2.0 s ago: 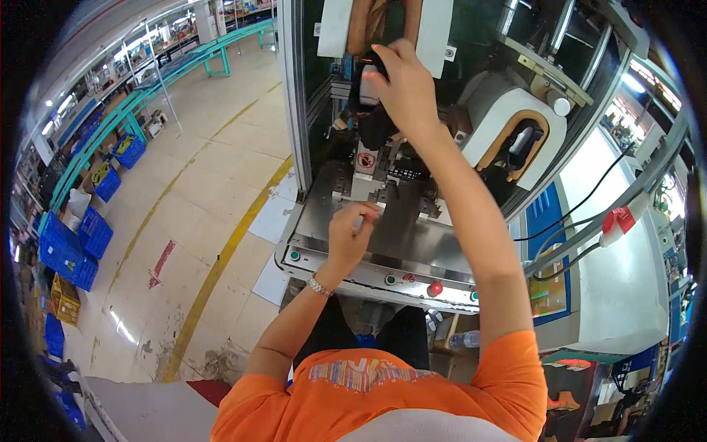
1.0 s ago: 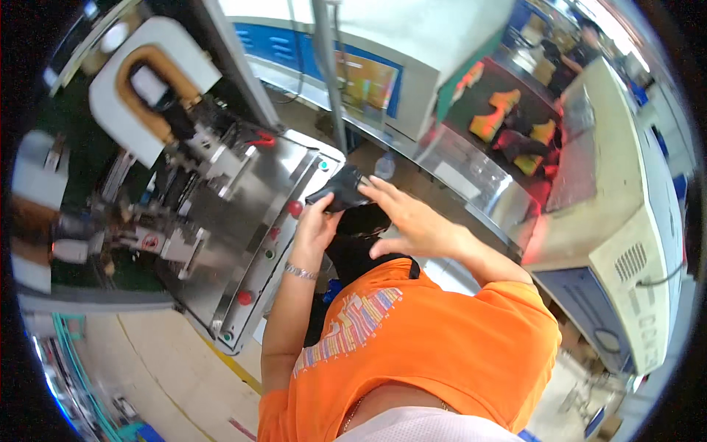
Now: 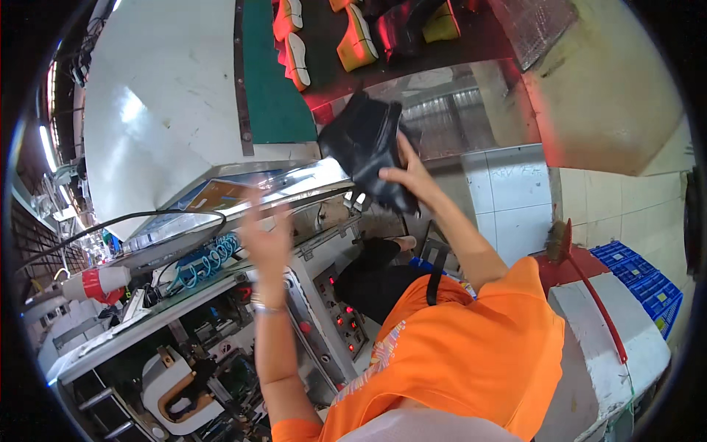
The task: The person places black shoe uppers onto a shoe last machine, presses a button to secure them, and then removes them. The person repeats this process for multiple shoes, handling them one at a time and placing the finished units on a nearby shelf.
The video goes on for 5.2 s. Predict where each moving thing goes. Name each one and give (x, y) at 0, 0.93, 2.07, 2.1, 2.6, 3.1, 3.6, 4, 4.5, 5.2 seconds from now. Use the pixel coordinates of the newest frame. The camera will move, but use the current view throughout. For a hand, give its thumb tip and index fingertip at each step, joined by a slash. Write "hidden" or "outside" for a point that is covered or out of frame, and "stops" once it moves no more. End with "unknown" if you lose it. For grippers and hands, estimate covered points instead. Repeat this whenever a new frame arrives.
black leather boot upper: (368, 147) (303, 55) hidden hidden hidden hidden hidden hidden hidden hidden
black leather boot upper: (407, 24) (407, 24) (411, 22) (409, 21) (302, 150) (271, 379) outside outside outside outside
right hand: (379, 172)/(392, 128) (296, 49)/(301, 38) (410, 31)/(421, 7) (406, 34)/(415, 11) (338, 143)/(325, 110) (261, 336)/(253, 326) (265, 425)/(269, 419) (235, 436)/(232, 437) (219, 431)/(216, 431) (259, 411)/(263, 411)

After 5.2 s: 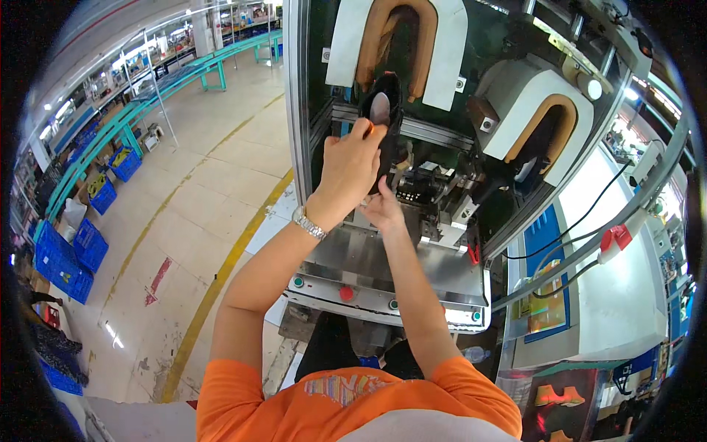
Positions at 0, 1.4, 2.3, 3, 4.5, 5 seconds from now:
black leather boot upper: (525, 160) (525, 160) (491, 336) (575, 388) hidden hidden
black leather boot upper: hidden hidden (539, 419) (539, 419) (505, 356) (472, 346)
left hand: (374, 153)/(383, 131) (288, 275)/(266, 258) (498, 356)/(502, 333) (444, 353)/(441, 346) (516, 342)/(516, 344) (510, 318)/(501, 315)
right hand: (383, 176)/(373, 175) (551, 230)/(563, 214) (541, 357)/(567, 346) (585, 389)/(583, 392) (519, 383)/(517, 383) (514, 319)/(503, 302)

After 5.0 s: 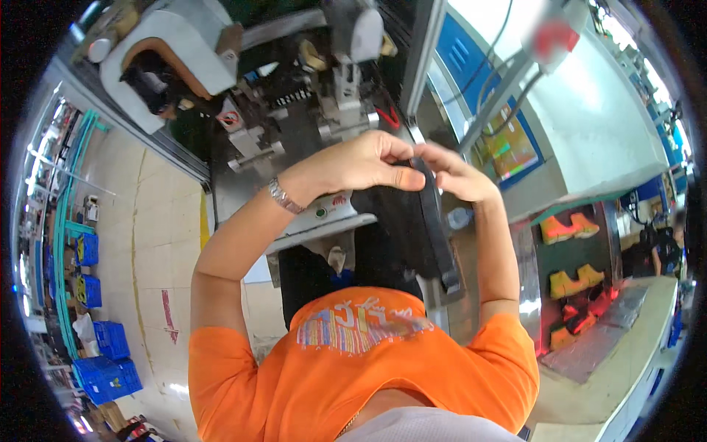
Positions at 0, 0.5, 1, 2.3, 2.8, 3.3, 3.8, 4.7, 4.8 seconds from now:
black leather boot upper: (414, 227) (367, 39) (373, 35) (349, 22) (350, 13) (350, 13) (341, 1) (350, 13) (350, 13)
left hand: (418, 184)/(410, 183) (321, 5)/outside (348, 42)/(336, 16) (373, 120)/(382, 80) (352, 208)/(357, 184) (362, 209)/(372, 202) (352, 70)/(356, 54) (513, 193)/(535, 183) (542, 201)/(568, 188)
right hand: (435, 181)/(417, 162) (409, 9)/(405, 7) (392, 76)/(371, 73) (376, 87)/(361, 81) (429, 186)/(445, 180) (419, 182)/(435, 181) (418, 183)/(437, 180) (537, 253)/(540, 249) (551, 256)/(553, 253)

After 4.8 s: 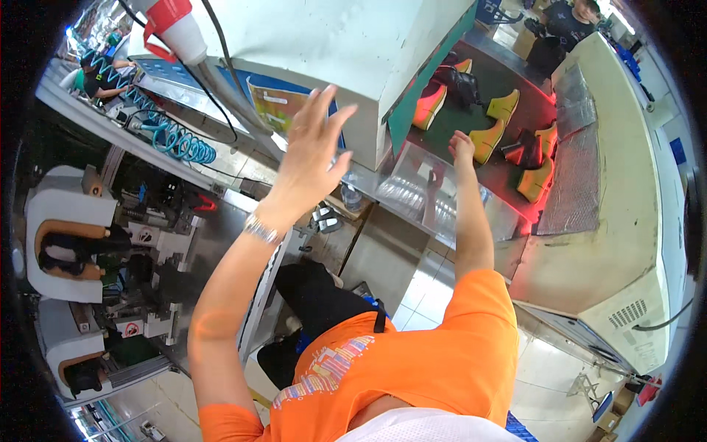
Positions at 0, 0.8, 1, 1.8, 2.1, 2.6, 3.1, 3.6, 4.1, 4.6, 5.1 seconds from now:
black leather boot upper: (84, 376) (84, 376) (84, 376) (84, 376) (84, 376) (101, 399) (191, 330) (401, 240) (454, 123) (424, 108) (431, 100)
black leather boot upper: (461, 86) (454, 81) (472, 104) (214, 278) (221, 286) stops
left hand: (345, 151)/(352, 107) (383, 118)/(381, 67) (387, 113)/(385, 64) (139, 357)/(127, 348) (147, 398)/(141, 393) (146, 413)/(137, 410) (184, 332)/(178, 313) (345, 243)/(349, 227) (294, 214)/(293, 200) (377, 111)/(376, 66) (376, 115)/(381, 69)
right hand: (455, 138)/(455, 132) (468, 92)/(467, 90) (487, 94)/(490, 91) (222, 256)/(211, 246) (99, 364)/(86, 360) unknown

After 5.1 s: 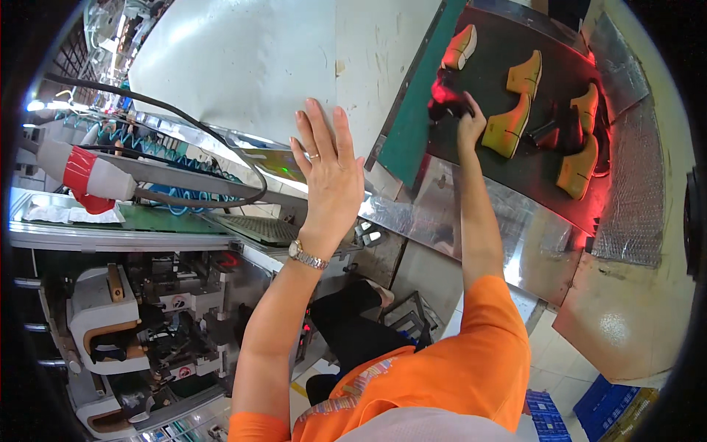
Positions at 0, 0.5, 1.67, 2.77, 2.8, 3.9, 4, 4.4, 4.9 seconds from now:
black leather boot upper: (113, 348) (113, 348) (113, 348) (131, 352) (131, 354) (479, 101) (504, 73) hidden hidden
black leather boot upper: hidden hidden hidden (486, 189) (486, 189) (486, 189) (486, 189) (479, 189) (231, 438)
left hand: (358, 161)/(334, 109) (358, 162)/(336, 113) (371, 156)/(356, 104) (214, 390)/(196, 386) (212, 389)/(191, 386) (342, 333)/(349, 313) (325, 333)/(331, 315) (326, 351)/(329, 336) (250, 376)/(240, 359)
right hand: (462, 116)/(460, 93) (446, 118)/(442, 100) (419, 243)/(417, 236) (125, 372)/(110, 377) (123, 373)/(111, 380) (511, 81)/(521, 84) (506, 80)/(515, 72) (513, 178)/(515, 176) (251, 349)/(264, 342)

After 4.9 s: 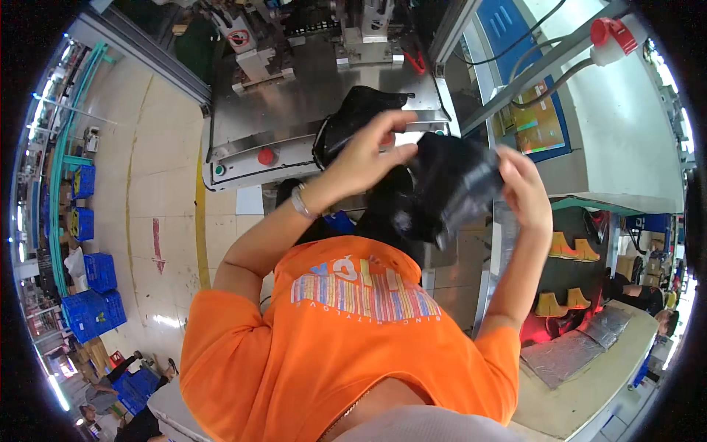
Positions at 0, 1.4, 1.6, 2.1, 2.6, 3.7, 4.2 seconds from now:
black leather boot upper: (447, 188) outside outside outside outside outside outside
left hand: (411, 146)/(417, 123) outside outside (430, 47)/(436, 9) (415, 58)/(433, 13) (396, 52)/(413, 6) (389, 53)/(404, 11)
right hand: (501, 160)/(488, 163) outside outside (419, 36)/(396, 31) (410, 8)/(392, 4) (394, 17)/(389, 11) (432, 59)/(436, 54)

